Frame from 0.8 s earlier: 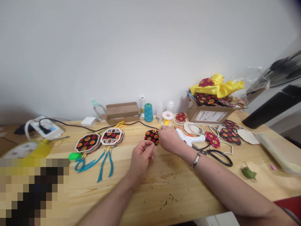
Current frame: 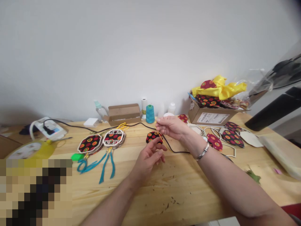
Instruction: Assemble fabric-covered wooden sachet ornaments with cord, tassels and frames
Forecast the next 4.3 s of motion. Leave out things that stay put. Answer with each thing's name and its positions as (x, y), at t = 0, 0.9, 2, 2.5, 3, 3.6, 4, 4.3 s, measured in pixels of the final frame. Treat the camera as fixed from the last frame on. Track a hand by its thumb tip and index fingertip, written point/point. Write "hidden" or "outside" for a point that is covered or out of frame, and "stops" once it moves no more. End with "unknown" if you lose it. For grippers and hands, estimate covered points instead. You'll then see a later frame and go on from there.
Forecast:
black patterned fabric piece: (153, 137) (153, 137) (153, 137) (154, 136) (162, 170) (161, 170) (161, 167) (157, 161)
octagonal wooden backing plate: (195, 130) (195, 130) (195, 130) (195, 130) (195, 130) (195, 131) (193, 121) (188, 122)
short yellow cord: (160, 134) (152, 138) (150, 131) (148, 121) stops
left hand: (163, 149)/(163, 138) (155, 142)/(157, 144) unknown
right hand: (155, 120)/(157, 124) (169, 118)/(168, 117) (159, 125)/(158, 131) (160, 142)/(160, 145) (185, 131)/(185, 133) (189, 132)/(185, 122) (196, 118)/(194, 120) (194, 118)/(193, 121)

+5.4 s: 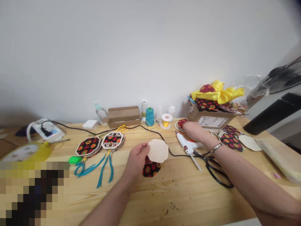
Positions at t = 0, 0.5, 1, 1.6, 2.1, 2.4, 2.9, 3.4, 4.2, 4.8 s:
octagonal wooden backing plate: (158, 151) (154, 146) (156, 147) (154, 143) (158, 145) (161, 147) (164, 149) (165, 150) (163, 150) (161, 149)
round wooden lattice frame: (181, 125) (181, 127) (181, 126) (204, 125) (170, 144) (163, 145) (164, 149) (164, 151) stops
left hand: (152, 145)/(153, 145) (149, 143)/(149, 142) (150, 144)/(151, 143) (148, 144)/(148, 140) (155, 147)/(156, 141) (157, 146)/(158, 141) (161, 150)/(161, 144) (158, 148)/(161, 143) (157, 146)/(159, 142) (159, 149)/(157, 145)
right hand: (186, 131)/(184, 130) (187, 129)/(186, 130) (182, 131)/(185, 133) (214, 127)/(211, 128) (179, 143)/(182, 150) (168, 144)/(174, 149) (171, 143)/(172, 152) (171, 145)/(172, 152) (168, 149)/(167, 151) (168, 149)/(169, 152)

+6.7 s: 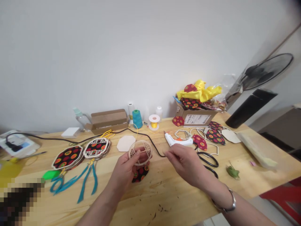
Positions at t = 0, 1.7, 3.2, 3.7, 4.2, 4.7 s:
black patterned fabric piece: (140, 172) (140, 172) (140, 172) (140, 172) (140, 172) (138, 153)
round wooden lattice frame: (140, 153) (141, 154) (146, 152) (131, 142) (124, 138) (124, 138)
scalloped wooden backing plate: (230, 136) (232, 127) (149, 157) (146, 165) (143, 183) (143, 185)
left hand: (142, 150)/(145, 148) (143, 151)/(146, 149) (142, 151)/(144, 156) (127, 143)/(128, 146) (132, 146)/(134, 148) (137, 151)/(138, 144)
right hand: (167, 151)/(172, 160) (241, 124)/(238, 122) (155, 152)/(155, 154) (156, 157)/(157, 161) (152, 168)/(154, 174) (151, 170)/(154, 174)

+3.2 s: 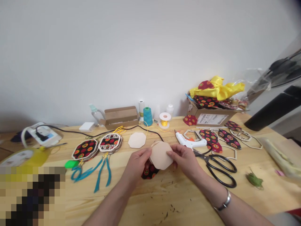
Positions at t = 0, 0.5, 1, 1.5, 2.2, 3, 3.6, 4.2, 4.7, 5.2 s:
black patterned fabric piece: (150, 170) (150, 170) (150, 170) (151, 150) (166, 146) stops
round wooden lattice frame: (157, 149) (143, 139) (135, 134) stops
scalloped wooden backing plate: (161, 155) (157, 163) (155, 180) (157, 181) (158, 162) (157, 161) (150, 160) (150, 153) stops
scalloped wooden outline frame: (253, 142) (253, 142) (253, 142) (253, 142) (253, 142) (244, 135) (155, 150) (150, 147) stops
black scissors: (217, 165) (217, 165) (217, 165) (217, 165) (217, 165) (217, 165) (217, 165) (217, 165) (215, 165) (230, 151)
left hand: (154, 148)/(156, 153) (140, 139)/(140, 142) (143, 142)/(145, 144) (148, 148)/(149, 141) (156, 152)/(159, 150) (155, 150)/(156, 147) (153, 147)/(158, 147) (151, 146)/(151, 141) stops
right hand: (167, 151)/(166, 152) (167, 155)/(168, 160) (164, 166)/(166, 172) (162, 168)/(166, 173) (186, 152)/(184, 157) (251, 129)/(253, 137) (166, 166)/(159, 169) (183, 154)/(177, 155) (220, 165)/(216, 161) (232, 151)/(230, 151)

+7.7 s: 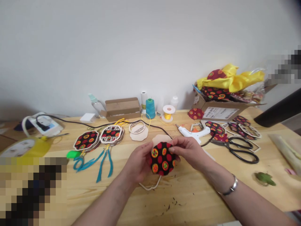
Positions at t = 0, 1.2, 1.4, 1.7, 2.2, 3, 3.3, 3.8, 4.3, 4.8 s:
black patterned fabric piece: (162, 158) (165, 147) (166, 148) (167, 151) (169, 152) (168, 152) (170, 149) (169, 149) (173, 170) (184, 214)
scalloped wooden backing plate: (161, 141) (162, 151) (163, 152) (163, 151) (164, 153) hidden hidden hidden (142, 133) (163, 151)
left hand: (156, 143)/(162, 143) (157, 143)/(164, 139) (157, 142)/(165, 140) (157, 143)/(164, 142) (161, 145)/(167, 144) (164, 148)/(168, 145) (168, 151)/(169, 149) (167, 151)/(169, 149) (138, 134)/(140, 129) (162, 147)/(164, 144)
right hand: (169, 150)/(170, 149) (171, 142)/(173, 143) (171, 142)/(173, 143) (172, 143)/(173, 144) (172, 143)/(172, 144) (170, 143)/(171, 147) (171, 141)/(172, 143) (174, 139)/(172, 139) (171, 154)/(171, 157) (178, 200)/(177, 198)

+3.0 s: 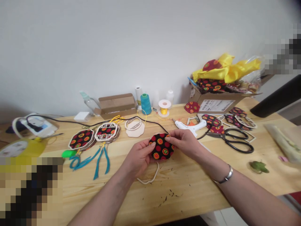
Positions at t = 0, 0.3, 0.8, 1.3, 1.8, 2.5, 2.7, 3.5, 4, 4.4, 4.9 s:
black patterned fabric piece: (161, 147) (163, 143) (162, 144) (167, 164) (177, 204) (167, 173) (168, 176) (163, 169) (167, 164) (167, 161) (158, 138)
octagonal wooden backing plate: (135, 129) (135, 129) (135, 129) (135, 129) (135, 129) (135, 129) (136, 125) (136, 118) stops
scalloped wooden backing plate: hidden hidden hidden (137, 129) (159, 146) (158, 146) (157, 146) (158, 148) (159, 145) (157, 156) (154, 171)
scalloped wooden outline frame: (147, 171) (147, 171) (147, 171) (147, 171) (147, 171) (144, 159) (140, 141) (138, 133) stops
left hand: (159, 143)/(164, 140) (162, 146)/(164, 144) (162, 146)/(164, 144) (133, 131)/(135, 125) (157, 143)/(159, 139) (150, 162)/(147, 134) (138, 148)/(135, 129) (148, 147)/(159, 136) (155, 154)/(157, 136) (160, 166)/(157, 153) (151, 144)/(148, 139)
right hand: (165, 138)/(167, 142) (166, 135)/(167, 138) (169, 134)/(167, 134) (166, 149)/(167, 151) (173, 192)/(173, 191) (169, 160)/(169, 161) (169, 162)/(168, 163) (165, 156)/(167, 159) (167, 150)/(167, 153) (168, 147)/(168, 150) (165, 134)/(165, 134)

